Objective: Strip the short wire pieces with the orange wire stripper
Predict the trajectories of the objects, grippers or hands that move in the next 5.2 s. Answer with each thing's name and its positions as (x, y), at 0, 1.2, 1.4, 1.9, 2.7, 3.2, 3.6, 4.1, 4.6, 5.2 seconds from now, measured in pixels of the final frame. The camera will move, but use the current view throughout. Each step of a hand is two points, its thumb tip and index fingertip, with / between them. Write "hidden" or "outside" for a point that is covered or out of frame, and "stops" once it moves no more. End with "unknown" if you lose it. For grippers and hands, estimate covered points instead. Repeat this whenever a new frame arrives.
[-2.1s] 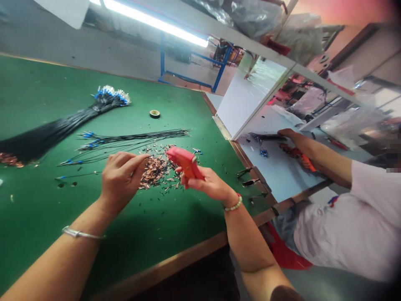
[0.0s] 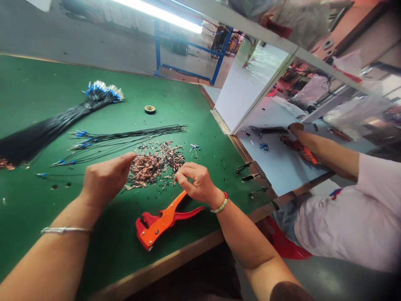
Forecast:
single black wire with blue tip: (82, 175) (78, 177) (78, 178) (81, 176) (90, 176) (91, 176) (93, 177) (92, 177) (106, 177) (109, 178)
left hand: (135, 164)/(141, 158) (130, 158)/(132, 154) (130, 158)/(132, 154) (127, 156)/(131, 151) (129, 157)/(130, 152) (131, 158)/(132, 152) (130, 158)/(133, 153) (130, 159)/(132, 152) (150, 167)/(151, 160) (156, 171)/(158, 164)
right hand: (175, 175)/(175, 185) (172, 224)/(172, 195) (191, 159)/(191, 149) (206, 140)/(203, 140) (205, 143)/(207, 139) (209, 142)/(207, 140) (209, 144)/(208, 142) (209, 142)/(207, 141) (212, 142)/(211, 143) (211, 146)/(211, 146)

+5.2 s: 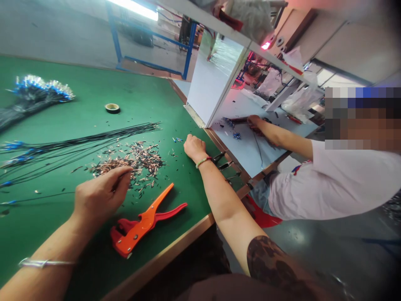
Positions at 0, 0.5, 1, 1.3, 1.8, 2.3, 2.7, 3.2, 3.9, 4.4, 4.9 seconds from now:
single black wire with blue tip: (66, 193) (73, 192) (67, 196) (66, 196) (58, 198) (64, 197) (63, 198) (58, 196) (59, 196) (55, 197) (54, 197)
left hand: (129, 175)/(130, 168) (131, 176)/(134, 169) (136, 174)/(128, 165) (128, 172)/(126, 166) (118, 165)/(118, 163) (121, 168)/(121, 166) (125, 168)/(121, 164) (120, 166)/(116, 162) (121, 167)/(118, 162) (119, 166)/(114, 163) (117, 166)/(113, 163)
right hand: (188, 141)/(188, 141) (184, 145)/(182, 145) (121, 164)/(132, 161) (118, 166)/(128, 165) (135, 155)/(135, 153) (132, 161)/(136, 161) (128, 164)/(135, 162) (132, 162)/(133, 159) (131, 165)/(131, 164) (127, 166)/(126, 165) (130, 156)/(133, 156)

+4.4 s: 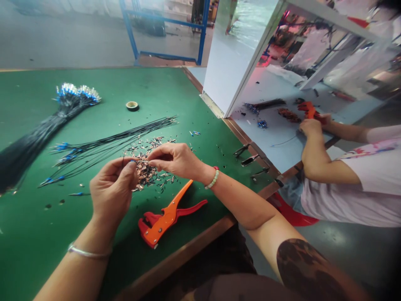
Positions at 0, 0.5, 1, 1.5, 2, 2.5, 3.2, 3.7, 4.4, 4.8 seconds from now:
left hand: (139, 165)/(135, 161) (138, 164)/(134, 161) (136, 163)/(133, 160) (140, 165)/(137, 163) (142, 166)/(140, 163) (143, 165)/(144, 163) (143, 165)/(142, 164) (143, 165)/(140, 163) (137, 162)/(136, 164) (137, 162)/(137, 166)
right hand: (146, 165)/(146, 163) (148, 154)/(151, 154) (146, 160)/(146, 157) (143, 164)/(142, 160) (143, 165)/(142, 160) (143, 164)/(144, 162) (145, 166)/(143, 164) (191, 137)/(192, 136) (154, 155)/(155, 152) (152, 160)/(148, 159)

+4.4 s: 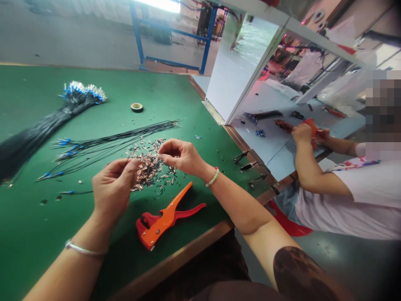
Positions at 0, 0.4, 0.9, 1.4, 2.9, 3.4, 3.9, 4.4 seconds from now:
single black wire with blue tip: (90, 191) (92, 191) (94, 192) (95, 193) (95, 194) (96, 194) (97, 197) (87, 202)
left hand: (141, 161)/(139, 164) (141, 162)/(139, 165) (142, 163)/(142, 165) (143, 163)/(143, 166) (147, 164)/(145, 160) (146, 163)/(148, 163) (147, 162)/(151, 160) (138, 161)/(141, 159)
right hand: (158, 156)/(158, 153) (155, 160)/(151, 160) (155, 162)/(152, 163) (155, 163)/(152, 164) (147, 167)/(146, 159) (147, 166)/(147, 160) (142, 170)/(144, 167) (196, 138)/(195, 142)

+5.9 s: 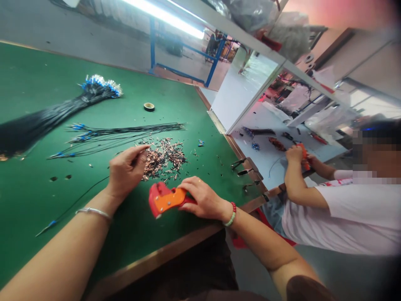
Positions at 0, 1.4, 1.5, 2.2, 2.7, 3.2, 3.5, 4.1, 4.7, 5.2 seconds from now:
orange wire stripper: (175, 198) (180, 157) (180, 156) (181, 157) (180, 158) (177, 156) (185, 150) (176, 162) stops
single black wire with blue tip: (93, 186) (104, 188) (104, 188) (104, 187) (104, 188) (104, 189) (91, 182) (98, 173) (101, 170) (100, 173)
left hand: (147, 153)/(150, 147) (166, 164)/(167, 165) (166, 164)/(167, 167) (164, 164)/(163, 172) (164, 165)/(164, 171) (163, 164)/(163, 169) (149, 152)/(154, 147) (150, 152)/(153, 152) (153, 154)/(156, 156) (149, 152)/(153, 150)
right hand: (177, 209)/(177, 190) (169, 174)/(172, 171) (169, 174)/(172, 171) (168, 171)/(172, 173) (167, 170)/(174, 175) (167, 168)/(175, 173) (178, 160)/(172, 157) (176, 177)/(162, 172) (180, 167)/(165, 174) (176, 167)/(165, 173)

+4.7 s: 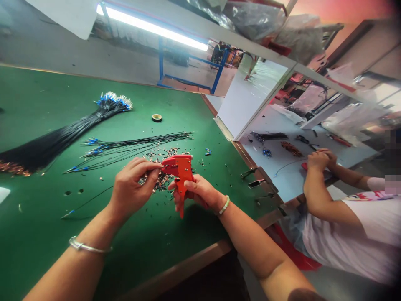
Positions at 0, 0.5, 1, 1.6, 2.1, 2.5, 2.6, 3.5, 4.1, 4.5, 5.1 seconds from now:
orange wire stripper: (184, 177) (184, 178) (186, 174) (188, 174) (186, 177) (186, 177) (186, 177) (194, 170) (169, 225) stops
single black wire with blue tip: (108, 188) (107, 192) (113, 192) (111, 195) (112, 196) (109, 198) (109, 198) (108, 194) (115, 187) (134, 194) (137, 196)
left hand: (159, 169)/(162, 170) (155, 167)/(159, 164) (158, 168)/(160, 169) (156, 167)/(159, 170) (161, 171)/(161, 173) (159, 171)/(160, 175) (157, 169)/(159, 173) (154, 166)/(157, 167) (159, 171)/(161, 170) (173, 185)/(179, 182) (178, 184)/(182, 181)
right hand: (186, 183)/(171, 189) (182, 182)/(171, 188) (180, 182)/(177, 186) (187, 182)/(178, 185) (185, 186)/(176, 191) (184, 184)/(175, 194) (184, 185)/(174, 194) (198, 169)/(178, 174) (169, 210)/(172, 198) (182, 176)/(184, 188) (184, 171)/(185, 184)

